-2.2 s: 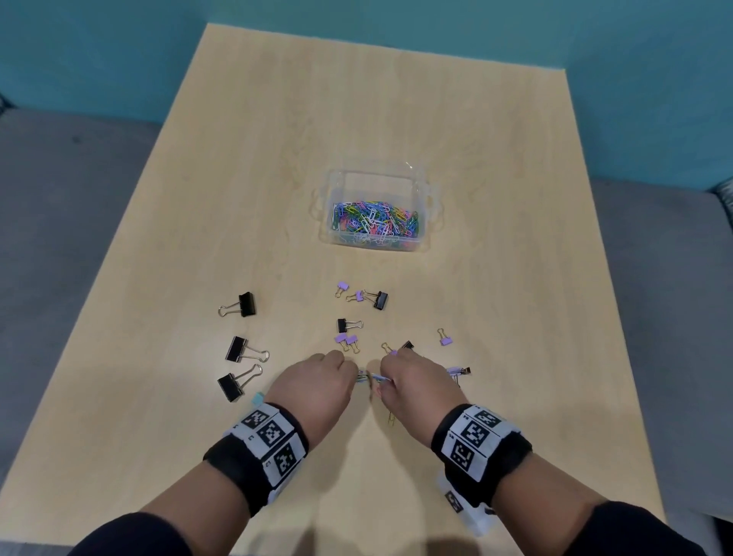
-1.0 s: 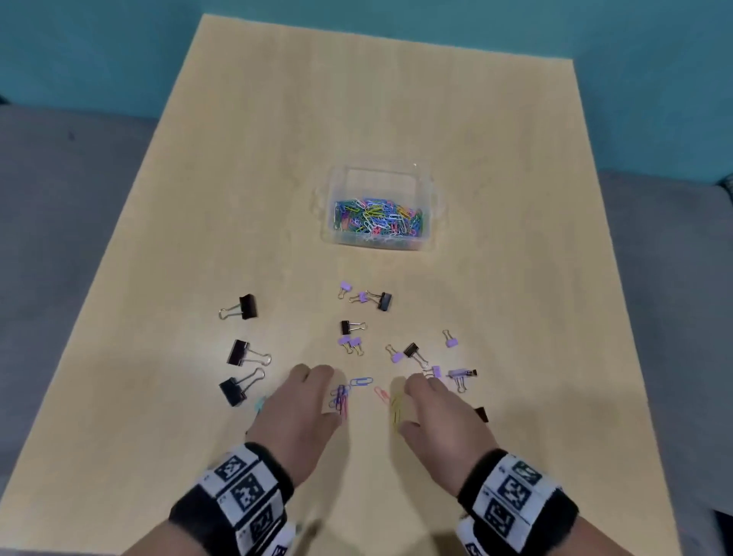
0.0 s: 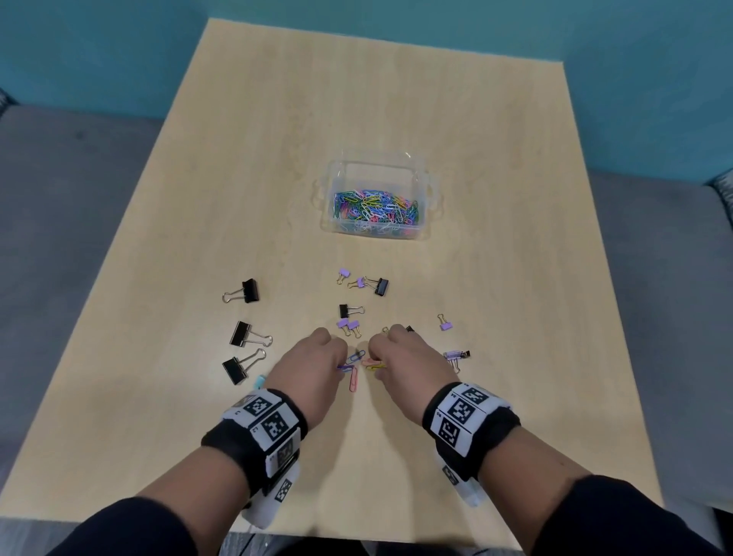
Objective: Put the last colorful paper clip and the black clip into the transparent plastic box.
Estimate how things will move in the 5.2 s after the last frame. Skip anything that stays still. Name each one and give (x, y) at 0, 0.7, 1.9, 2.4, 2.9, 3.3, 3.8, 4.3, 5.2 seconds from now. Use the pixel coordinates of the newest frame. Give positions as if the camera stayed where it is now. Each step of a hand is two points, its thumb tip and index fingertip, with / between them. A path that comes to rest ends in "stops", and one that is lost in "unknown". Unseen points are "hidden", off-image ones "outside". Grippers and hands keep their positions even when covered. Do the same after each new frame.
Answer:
blue paper clip: (356, 357) (359, 355) (355, 357) (361, 369) (379, 325) hidden hidden hidden hidden
left hand: (339, 366)/(338, 364) (322, 393)/(341, 376) (358, 381)/(337, 374) (330, 373)/(337, 377) (336, 338)/(340, 336) (334, 188)/(342, 178) (252, 294)/(247, 277) (236, 306)/(245, 298) (253, 326)/(226, 312)
right hand: (381, 367)/(378, 360) (398, 377)/(377, 368) (375, 371)/(360, 351) (381, 365)/(371, 365) (393, 327)/(378, 328) (409, 208)/(403, 199) (390, 288)/(380, 277) (404, 271)/(398, 263) (345, 275)/(350, 266)

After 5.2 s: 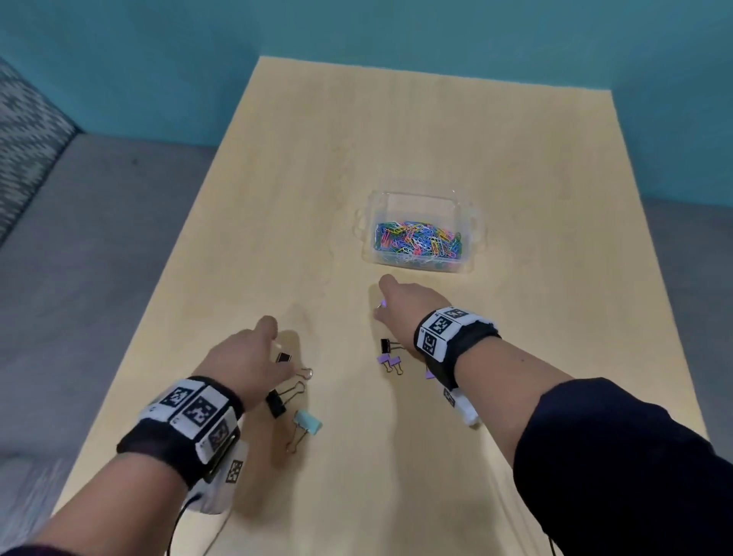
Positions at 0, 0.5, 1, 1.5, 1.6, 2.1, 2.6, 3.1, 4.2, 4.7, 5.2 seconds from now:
large black binder clip: (284, 360) (297, 360) (382, 195) (392, 200) stops
large black binder clip: (277, 402) (277, 402) (277, 402) (277, 402) (277, 402) (287, 391) hidden hidden (416, 208) stops
teal binder clip: (307, 423) (307, 423) (307, 423) (307, 423) (307, 423) (307, 423) (307, 423) (325, 419) (422, 198) stops
small purple binder clip: (383, 304) (367, 300) (390, 248) (411, 199) (411, 199) (411, 199) (411, 199) (411, 199) hidden hidden hidden
left hand: (295, 359)/(270, 343) (306, 359)/(292, 347) (372, 196)/(379, 196) (357, 200)/(360, 201) (323, 258)/(318, 262) (281, 389)/(281, 380) (256, 387)/(258, 393) (334, 418)/(320, 410) (386, 346)/(383, 330) (389, 361)/(391, 360) (384, 365)/(395, 361)
right hand: (386, 308)/(391, 299) (373, 297)/(376, 290) (404, 269)/(407, 263) (437, 176)/(439, 181) (420, 220)/(419, 223) (416, 324)/(395, 316) (424, 321)/(409, 325) (408, 348)/(382, 340) (456, 330)/(450, 312) (452, 370)/(451, 362) (425, 375)/(422, 358)

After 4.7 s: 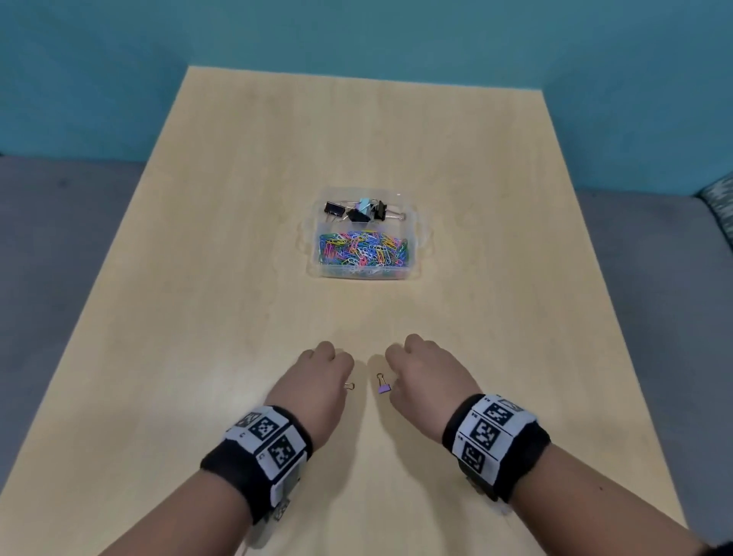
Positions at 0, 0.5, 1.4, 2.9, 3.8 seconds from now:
small black binder clip: (480, 449) (480, 449) (480, 449) (476, 451) (476, 320)
small black binder clip: (467, 401) (467, 401) (467, 401) (472, 406) (392, 310)
left hand: (339, 379)/(341, 379) (334, 384)/(343, 380) (354, 193)/(350, 183) (467, 409)/(450, 397) (396, 316)/(384, 323)
right hand: (404, 382)/(401, 375) (376, 391)/(372, 373) (389, 169)/(393, 180) (489, 448)/(489, 429) (481, 304)/(479, 314)

